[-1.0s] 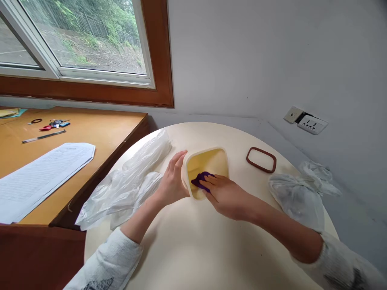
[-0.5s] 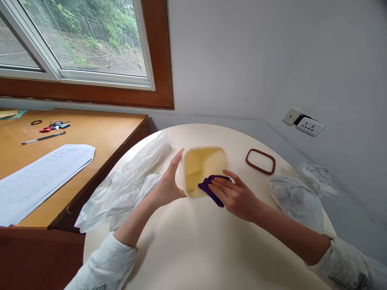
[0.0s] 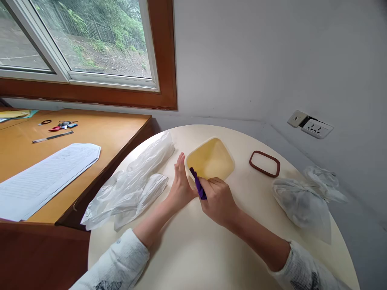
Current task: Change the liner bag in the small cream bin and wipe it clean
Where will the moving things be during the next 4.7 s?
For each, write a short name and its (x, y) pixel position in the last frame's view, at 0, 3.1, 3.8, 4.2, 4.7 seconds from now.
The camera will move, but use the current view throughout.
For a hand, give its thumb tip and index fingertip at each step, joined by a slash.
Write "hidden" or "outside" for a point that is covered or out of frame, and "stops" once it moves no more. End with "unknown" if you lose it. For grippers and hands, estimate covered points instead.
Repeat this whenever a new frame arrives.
small cream bin: (210, 161) (201, 165) (197, 166) (201, 168) (197, 161)
purple cloth: (198, 185) (171, 156) (218, 179) (231, 161) (266, 144)
left hand: (205, 186)/(184, 156) (200, 186)/(180, 156) (202, 187)/(182, 153) (201, 185)/(182, 153) (197, 174)/(181, 153)
right hand: (202, 189)/(196, 186) (175, 164)/(162, 172) (213, 170)/(217, 184) (231, 151)/(228, 161) (272, 147)/(263, 145)

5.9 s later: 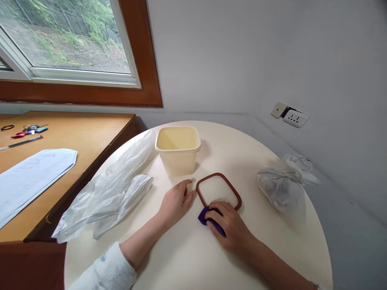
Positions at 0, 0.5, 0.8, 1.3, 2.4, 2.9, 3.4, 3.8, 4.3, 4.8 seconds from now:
purple cloth: (210, 219) (212, 221) (219, 175) (199, 182) (196, 214) (217, 234) (222, 229) (207, 228) (232, 210) (220, 187)
brown bin rim ring: (219, 193) (211, 202) (211, 206) (212, 205) (214, 198) (214, 198) (212, 198) (212, 196) (211, 199) (211, 200)
left hand: (193, 191)/(193, 183) (192, 193)/(194, 188) (201, 203)/(197, 187) (200, 217)/(193, 195) (197, 225)/(200, 205) (200, 212)/(195, 209) (202, 210)/(196, 208) (197, 207)/(204, 187) (193, 206)/(203, 186) (191, 207)/(203, 188)
right hand: (211, 223)/(205, 220) (214, 224)/(202, 213) (222, 174)/(217, 168) (205, 193)/(195, 181) (195, 207)/(188, 215) (217, 227)/(212, 236) (223, 218)/(222, 230) (212, 224)/(205, 230) (234, 200)/(230, 206) (223, 176)/(221, 183)

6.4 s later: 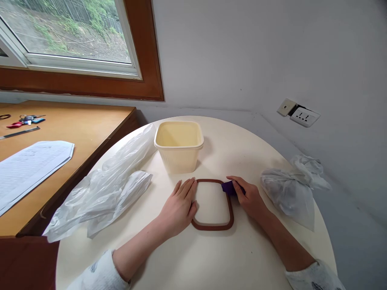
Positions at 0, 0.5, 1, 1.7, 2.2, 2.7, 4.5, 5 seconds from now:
purple cloth: (230, 188) (236, 192) (238, 186) (235, 186) (242, 190) (242, 190) hidden (283, 240)
brown bin rim ring: (212, 205) (205, 206) (205, 207) (203, 216) (203, 224) (204, 227) stops
loose white plastic liner bag: (103, 188) (103, 188) (103, 188) (103, 188) (103, 188) (113, 179) hidden hidden
left hand: (193, 201)/(200, 182) (187, 199)/(197, 179) (189, 193)/(186, 195) (190, 193)/(185, 202) (184, 195)/(177, 206) (112, 217)/(120, 172) unknown
right hand: (234, 183)/(227, 179) (238, 178)/(232, 175) (239, 180)/(238, 169) (238, 182)/(232, 176) (219, 200)/(212, 198) (218, 204)/(212, 203) unknown

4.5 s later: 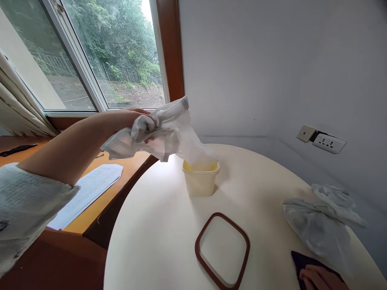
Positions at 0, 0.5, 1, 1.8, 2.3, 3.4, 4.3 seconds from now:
small cream bin: (201, 176) (201, 176) (198, 177) (207, 178) (220, 188) (217, 185) (217, 185)
loose white plastic liner bag: hidden hidden (194, 151) (204, 148) (204, 148) (218, 171) (218, 183)

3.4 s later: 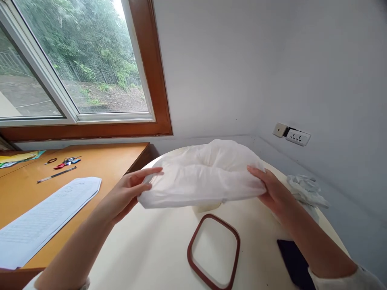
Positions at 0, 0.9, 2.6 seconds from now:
loose white plastic liner bag: (204, 174) (206, 186) (200, 199)
left hand: (156, 182)/(161, 169) (170, 172)/(173, 170) (184, 175)/(182, 173)

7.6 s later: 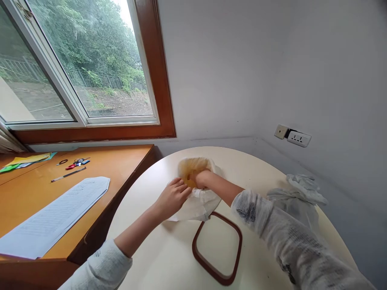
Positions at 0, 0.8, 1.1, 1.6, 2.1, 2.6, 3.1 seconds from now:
small cream bin: (196, 184) (191, 177) (191, 176) (193, 177) (194, 175) (193, 176) (190, 174)
brown bin rim ring: (217, 247) (217, 247) (217, 247) (217, 247) (217, 247) (215, 252) (199, 192)
loose white plastic liner bag: (195, 193) (190, 188) (191, 187) (194, 186) (195, 187) (195, 187) (189, 184)
left hand: (189, 192)/(187, 197) (193, 180)/(178, 159) (193, 184)/(170, 162) (191, 189)/(172, 168) (192, 191)/(173, 168) (189, 193)/(175, 165) (167, 157)/(173, 155)
right hand: (187, 178)/(187, 174) (199, 173)/(206, 150) (196, 183)/(201, 157) (200, 193)/(200, 172) (220, 189)/(223, 180) (234, 230)/(233, 232) (218, 166)/(217, 174)

